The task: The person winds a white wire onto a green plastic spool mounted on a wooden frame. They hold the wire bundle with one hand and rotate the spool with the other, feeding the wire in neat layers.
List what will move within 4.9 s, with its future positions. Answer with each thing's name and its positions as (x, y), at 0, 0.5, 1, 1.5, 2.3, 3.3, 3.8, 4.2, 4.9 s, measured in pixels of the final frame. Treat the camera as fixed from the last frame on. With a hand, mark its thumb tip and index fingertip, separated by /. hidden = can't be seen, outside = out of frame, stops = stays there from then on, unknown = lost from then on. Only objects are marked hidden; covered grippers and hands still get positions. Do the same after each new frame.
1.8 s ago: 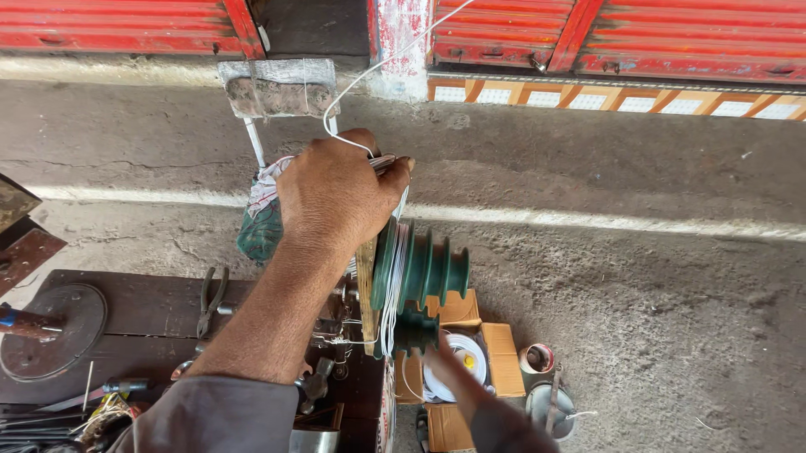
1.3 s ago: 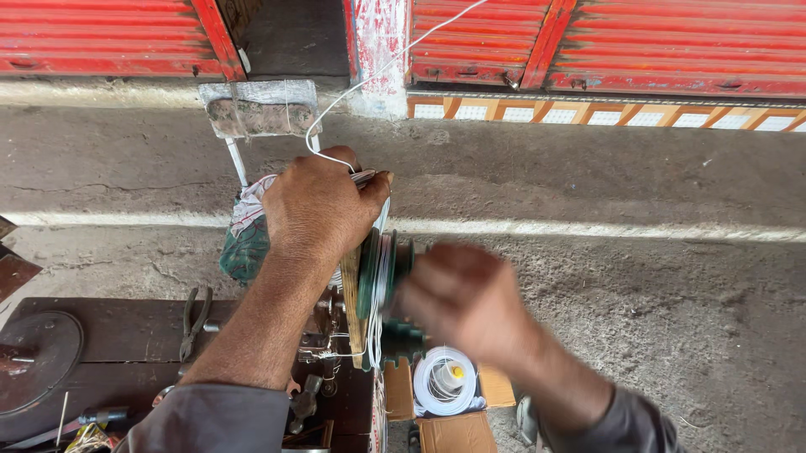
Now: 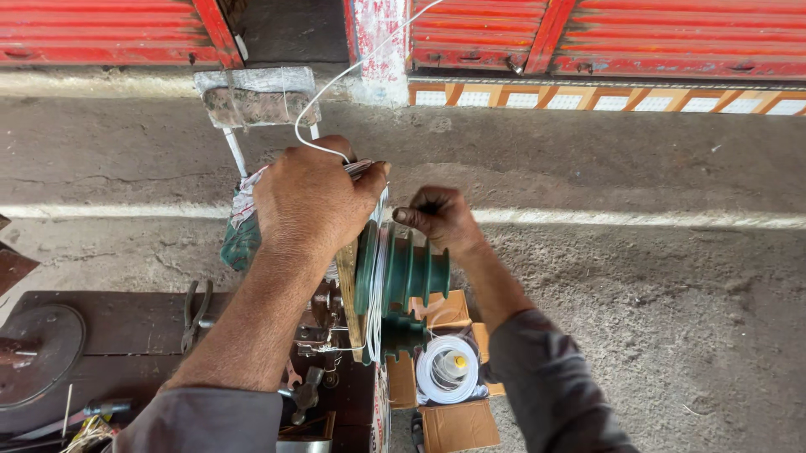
right hand: (402, 217)/(409, 219) (380, 375)/(388, 385) (404, 207)/(420, 206) (388, 359)/(392, 361) (398, 293)/(396, 293) (405, 291)/(398, 297) (396, 347)/(404, 355) (400, 239)/(399, 240) (387, 312)/(417, 313)

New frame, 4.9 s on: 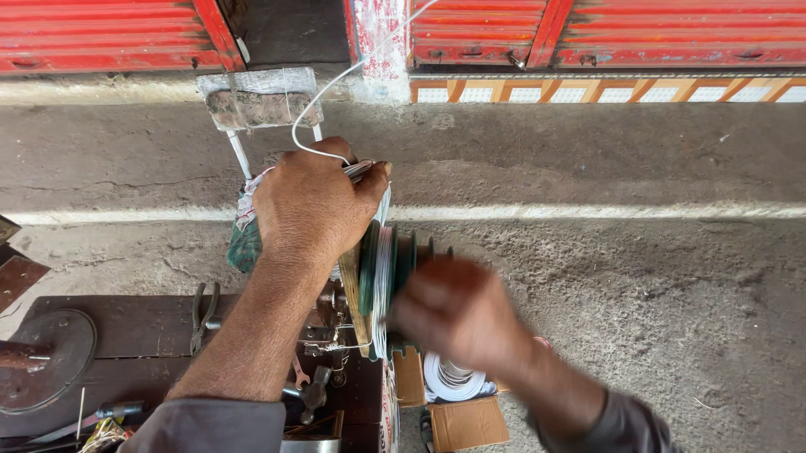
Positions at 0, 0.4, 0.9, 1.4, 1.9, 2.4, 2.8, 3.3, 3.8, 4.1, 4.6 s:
right hand: (392, 312)/(423, 312) (400, 275)/(399, 271) (396, 361)/(397, 374) (402, 255)/(397, 260) (394, 365)/(407, 379) (403, 265)/(402, 269) (376, 393)/(393, 401) (404, 205)/(415, 204) (394, 374)/(400, 386) (400, 330)/(405, 341) (396, 265)/(391, 269)

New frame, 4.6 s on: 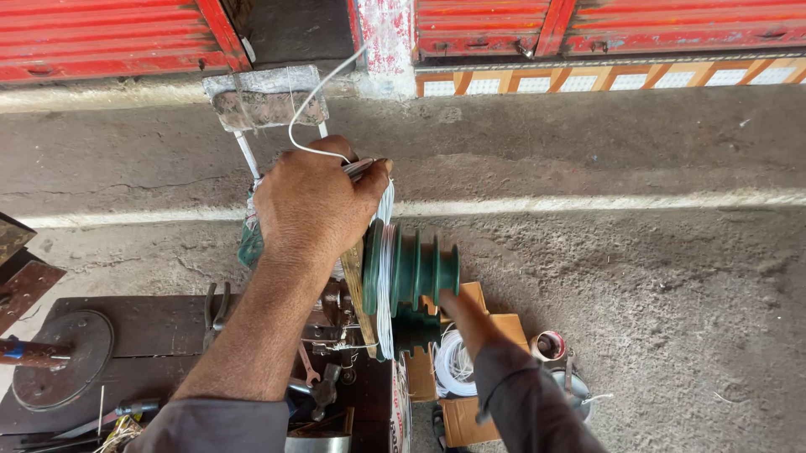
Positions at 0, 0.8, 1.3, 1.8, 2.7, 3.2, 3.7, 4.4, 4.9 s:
right hand: (405, 261)/(401, 265) (407, 194)/(421, 197) (404, 366)/(414, 374) (407, 222)/(425, 213) (404, 375)/(411, 388) (399, 213)/(414, 211) (426, 183)/(465, 166) (415, 252)/(415, 257) (417, 302)/(414, 305)

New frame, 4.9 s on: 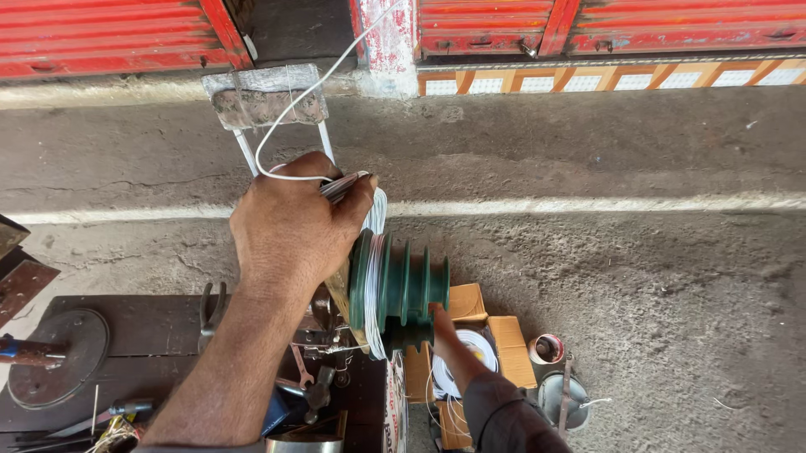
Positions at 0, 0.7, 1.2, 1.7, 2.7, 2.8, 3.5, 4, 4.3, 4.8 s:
right hand: (413, 305)/(410, 308) (382, 337)/(411, 332) (407, 253)/(410, 258) (383, 389)/(390, 392) (406, 292)/(407, 305) (400, 336)/(405, 349) (414, 236)/(432, 225) (411, 293)/(408, 301) (402, 390)/(407, 392) (419, 208)/(437, 205)

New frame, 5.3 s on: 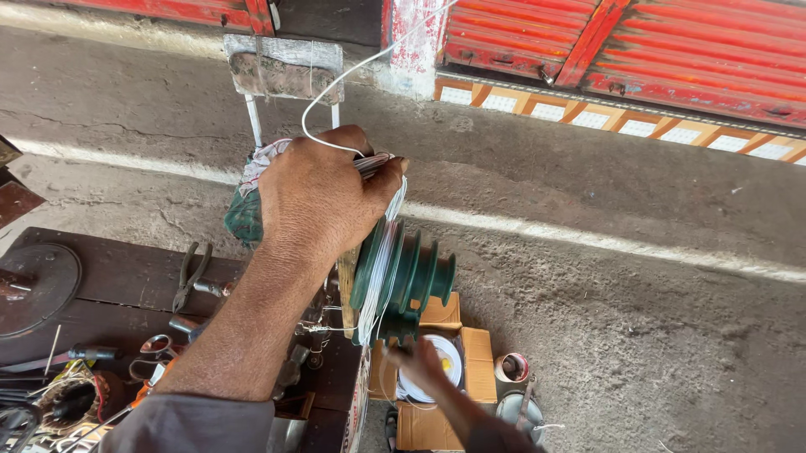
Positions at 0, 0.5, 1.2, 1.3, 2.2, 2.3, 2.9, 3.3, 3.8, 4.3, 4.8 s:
right hand: (384, 351)/(389, 356) (430, 230)/(445, 227) (372, 397)/(387, 398) (377, 367)/(395, 372) (384, 384)/(396, 390) (390, 350)/(408, 358) (394, 338)/(393, 345) (387, 337)/(413, 343) (402, 289)/(408, 288) (390, 343)/(397, 350) (412, 269)/(411, 266)

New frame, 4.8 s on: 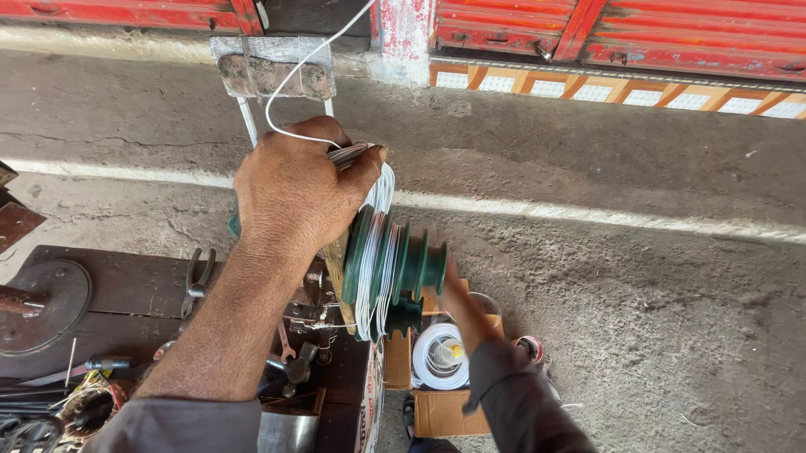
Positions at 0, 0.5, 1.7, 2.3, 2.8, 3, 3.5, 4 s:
right hand: (414, 258)/(413, 255) (395, 353)/(398, 371) (412, 238)/(433, 230) (383, 354)/(390, 361) (420, 209)/(428, 210) (409, 253)/(407, 253) (407, 379)/(410, 378) (415, 261)/(408, 260)

